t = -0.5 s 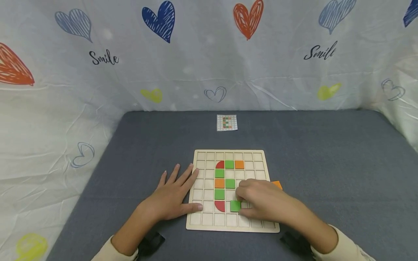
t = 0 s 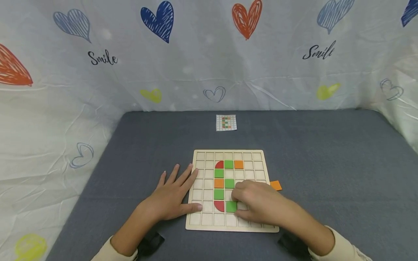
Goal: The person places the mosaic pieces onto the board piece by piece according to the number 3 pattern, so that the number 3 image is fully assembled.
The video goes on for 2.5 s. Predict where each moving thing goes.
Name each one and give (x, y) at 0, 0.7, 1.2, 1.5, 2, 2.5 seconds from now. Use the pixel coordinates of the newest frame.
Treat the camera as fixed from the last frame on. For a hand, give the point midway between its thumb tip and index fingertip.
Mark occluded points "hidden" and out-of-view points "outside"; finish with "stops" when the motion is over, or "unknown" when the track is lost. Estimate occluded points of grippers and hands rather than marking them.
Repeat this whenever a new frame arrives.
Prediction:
right hand: (237, 209) (239, 208) (272, 193) (273, 190) (276, 193) unknown

